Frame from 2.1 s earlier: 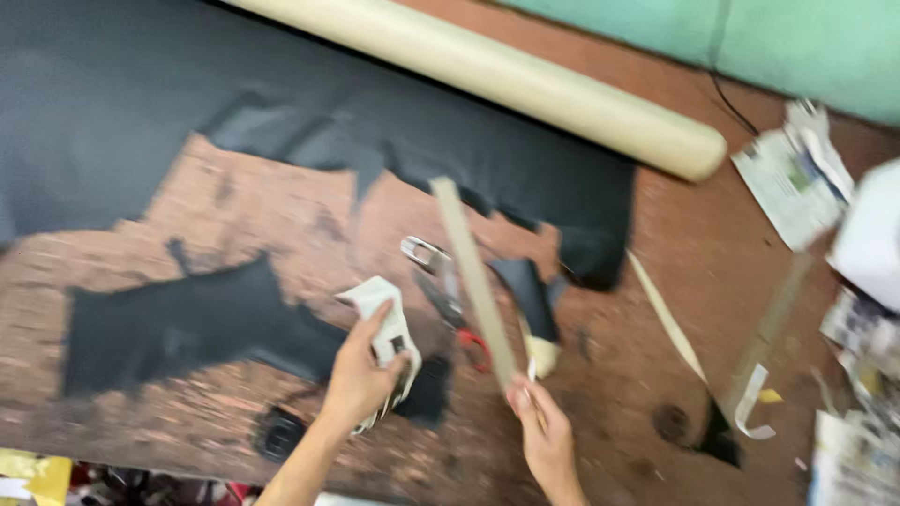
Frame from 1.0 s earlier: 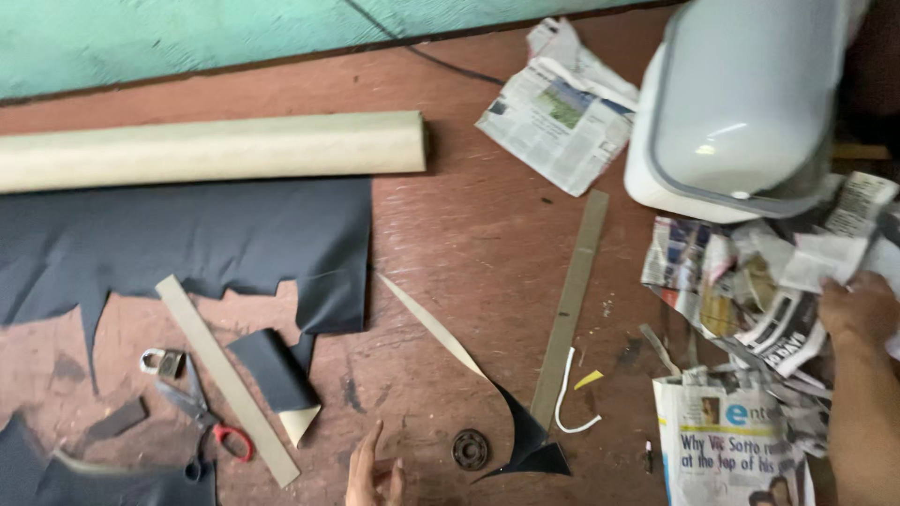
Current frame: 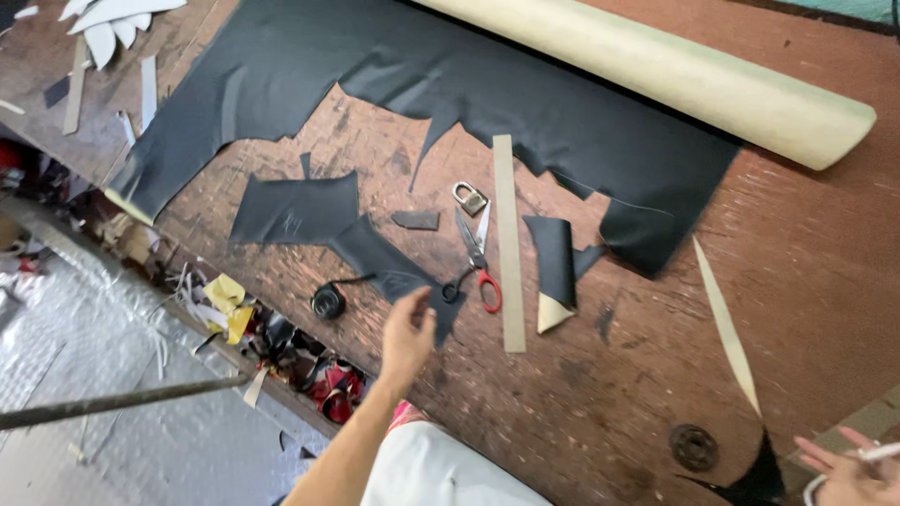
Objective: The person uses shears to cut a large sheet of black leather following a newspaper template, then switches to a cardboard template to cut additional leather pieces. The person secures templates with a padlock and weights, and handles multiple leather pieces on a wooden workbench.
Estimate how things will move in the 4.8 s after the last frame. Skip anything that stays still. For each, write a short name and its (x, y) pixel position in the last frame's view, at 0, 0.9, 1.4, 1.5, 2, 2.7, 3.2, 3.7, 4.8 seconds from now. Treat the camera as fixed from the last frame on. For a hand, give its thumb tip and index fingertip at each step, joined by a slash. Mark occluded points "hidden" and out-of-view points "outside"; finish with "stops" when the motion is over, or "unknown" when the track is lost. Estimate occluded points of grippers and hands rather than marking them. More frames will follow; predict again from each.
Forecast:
black leather piece with beige backing: (292, 209) (275, 245) (173, 281) (148, 230) (385, 267) (375, 257) stops
left hand: (430, 309)/(425, 285) (244, 252)/(245, 247) (95, 242)/(94, 246) (115, 213)/(111, 213) (317, 267)/(317, 264) (314, 254)/(295, 224) (314, 250)/(292, 218) (313, 248)/(295, 215) (318, 250)/(299, 216)

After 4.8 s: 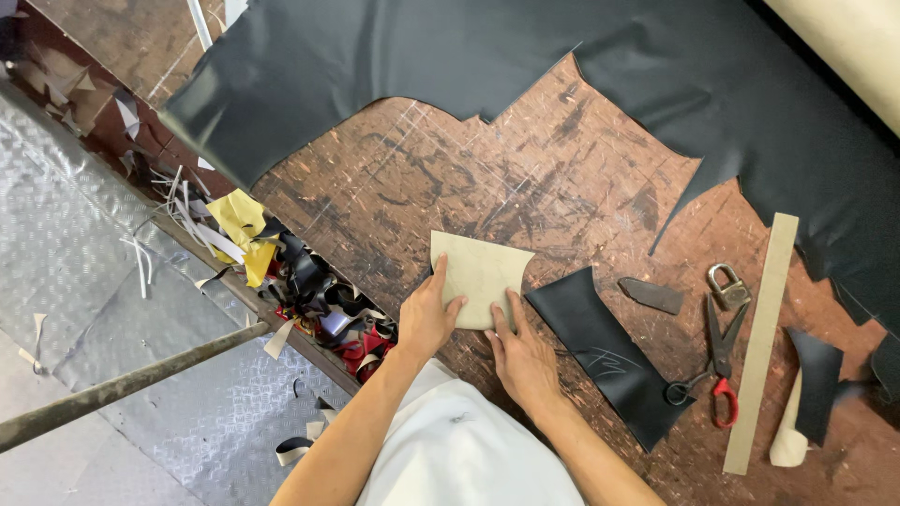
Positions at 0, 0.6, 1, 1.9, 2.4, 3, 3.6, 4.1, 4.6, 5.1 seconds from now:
black leather piece with beige backing: (480, 278) (478, 280) (478, 281) (471, 281) (471, 282) (465, 282) (460, 270) (454, 265) stops
red and black handled shears: (717, 367) (717, 367) (717, 367) (717, 367) (721, 358) (701, 385) (649, 384) (542, 396) (447, 374) (448, 384)
long black leather piece marked FM: (606, 358) (606, 358) (606, 358) (606, 358) (606, 358) (606, 358) (606, 358) (589, 346) stops
black tape measure with strap: (520, 385) (520, 385) (520, 385) (520, 385) (520, 385) (520, 385) (520, 385) (580, 398) (583, 405) (583, 405)
left hand: (463, 301)/(440, 252) (461, 301)/(438, 253) (458, 296)/(439, 248) (503, 293)/(512, 266) (501, 293)/(510, 269) (495, 290)/(513, 262) (496, 303)/(506, 251) (487, 315)/(495, 247) stops
right hand: (490, 336)/(495, 309) (489, 336)/(494, 308) (488, 335)/(493, 308) (624, 304)/(632, 292) (688, 384)/(712, 370) (685, 420)/(722, 391) (592, 420)/(620, 392) (485, 417)/(503, 415) (400, 385)/(419, 392) (397, 398)/(412, 405)

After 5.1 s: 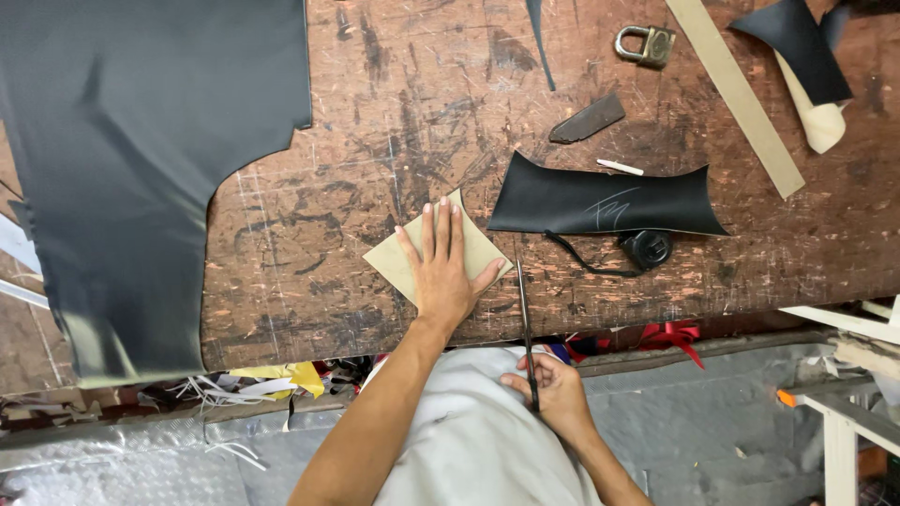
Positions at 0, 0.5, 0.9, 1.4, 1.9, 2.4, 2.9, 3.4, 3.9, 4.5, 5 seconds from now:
red and black handled shears: (527, 337) (515, 341) (515, 341) (521, 338) (514, 298) (502, 298) (499, 302) (493, 304) (487, 306) stops
left hand: (501, 262)/(451, 207) (499, 263)/(450, 206) (499, 263)/(449, 208) (500, 263)/(451, 207) (465, 246)/(455, 205) unknown
right hand: (502, 382)/(518, 374) (491, 384)/(507, 376) (489, 383)/(504, 377) (507, 385)/(512, 374) (514, 344)/(512, 333) (486, 327)/(490, 317) (479, 326)/(488, 318) (470, 325)/(482, 315) (462, 322)/(470, 312) (460, 316)/(466, 308) (459, 312)/(465, 305)

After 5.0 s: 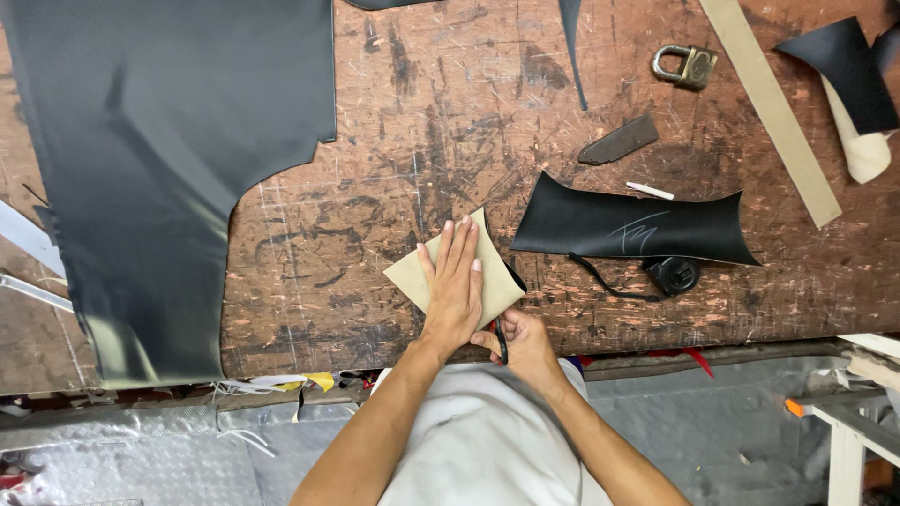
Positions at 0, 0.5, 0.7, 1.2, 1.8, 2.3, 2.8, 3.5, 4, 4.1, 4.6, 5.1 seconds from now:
black leather piece with beige backing: (454, 273) (454, 274) (454, 272) (453, 272) (454, 273) (456, 272) (446, 275) (466, 304) (464, 303) (458, 297) (406, 251) (413, 254)
red and black handled shears: (499, 335) (500, 336) (501, 335) (498, 334) (514, 293) (577, 291) (560, 280) (541, 252) (546, 251) (548, 249) (529, 299) (509, 320)
long black leather piece marked FM: (633, 226) (633, 226) (633, 226) (633, 226) (633, 226) (665, 230) (649, 219) stops
left hand: (474, 265)/(473, 225) (474, 265)/(474, 225) (474, 265)/(473, 225) (474, 266)/(473, 226) (479, 267)/(472, 225) (521, 304)/(471, 227) (452, 286)/(465, 250) (451, 287)/(446, 265) (445, 283)/(443, 260) (431, 276)/(430, 252) (452, 292)/(441, 264) (449, 257)/(441, 226)
right hand: (473, 336)/(478, 327) (471, 334)/(481, 326) (471, 335)/(479, 327) (470, 333)/(479, 324) (489, 328)/(499, 317) (541, 325)/(551, 323) (530, 329)/(545, 316) (505, 303)/(517, 274) (511, 301)/(522, 272) (515, 300)/(526, 273) (517, 352)/(520, 329) (508, 379)/(507, 359)

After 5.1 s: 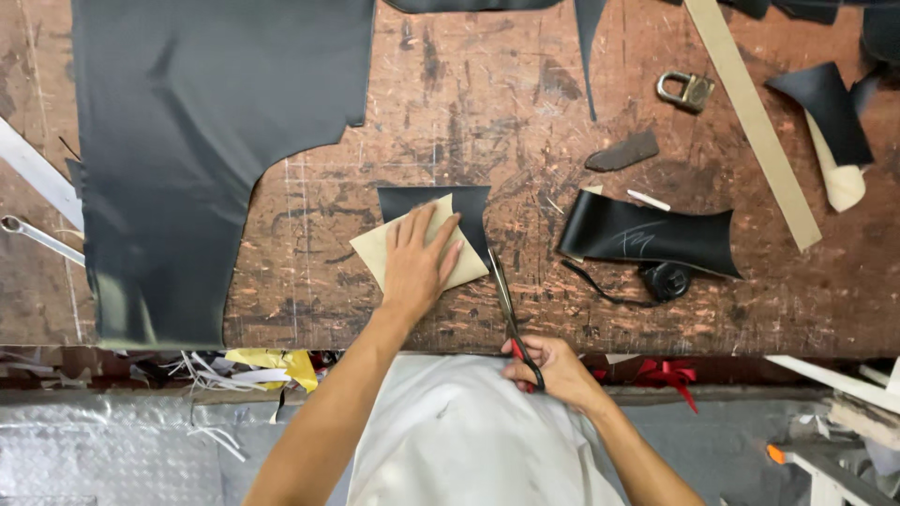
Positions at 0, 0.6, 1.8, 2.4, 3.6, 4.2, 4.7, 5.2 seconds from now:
black leather piece with beige backing: (425, 242) (424, 251) stops
red and black handled shears: (509, 316) (526, 330) (490, 314) (484, 317) stops
right hand: (505, 371)/(504, 354) (542, 380)/(526, 371) (466, 335)/(478, 323) (460, 332)/(471, 327) stops

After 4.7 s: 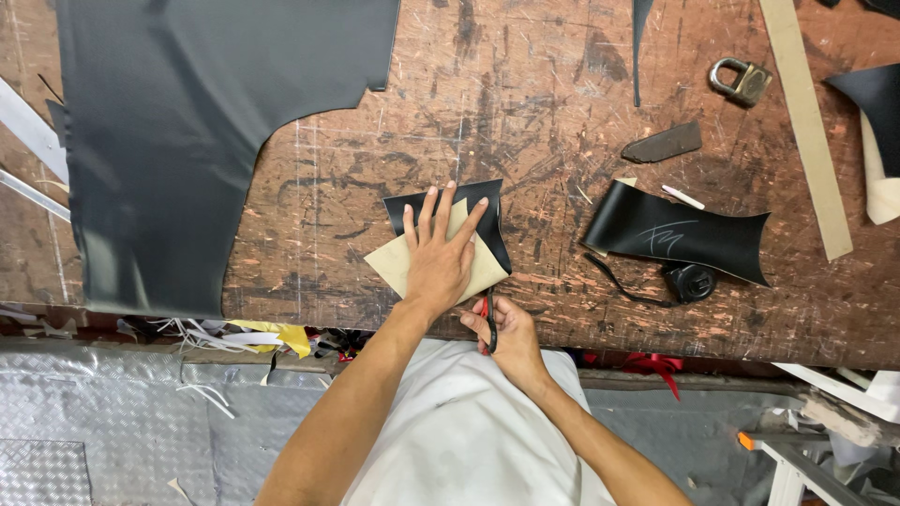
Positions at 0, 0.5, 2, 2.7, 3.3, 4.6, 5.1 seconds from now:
black leather piece with beige backing: (440, 245) (441, 244) (170, 71) (253, 134) (196, 126) (211, 82) (244, 66)
red and black handled shears: (491, 309) (494, 306) (587, 240) (454, 247) (455, 254) (539, 196) (509, 199)
left hand: (469, 242)/(485, 202) (471, 242)/(487, 201) outside (285, 227)/(274, 201) (258, 141)/(210, 81) (269, 104)/(192, 90) (265, 130)/(275, 72)
right hand: (464, 317)/(475, 315) (468, 317)/(480, 315) (566, 290)/(581, 278) (437, 294)/(454, 284) (428, 288)/(445, 283) (521, 241)/(553, 218) (493, 256)/(536, 207)

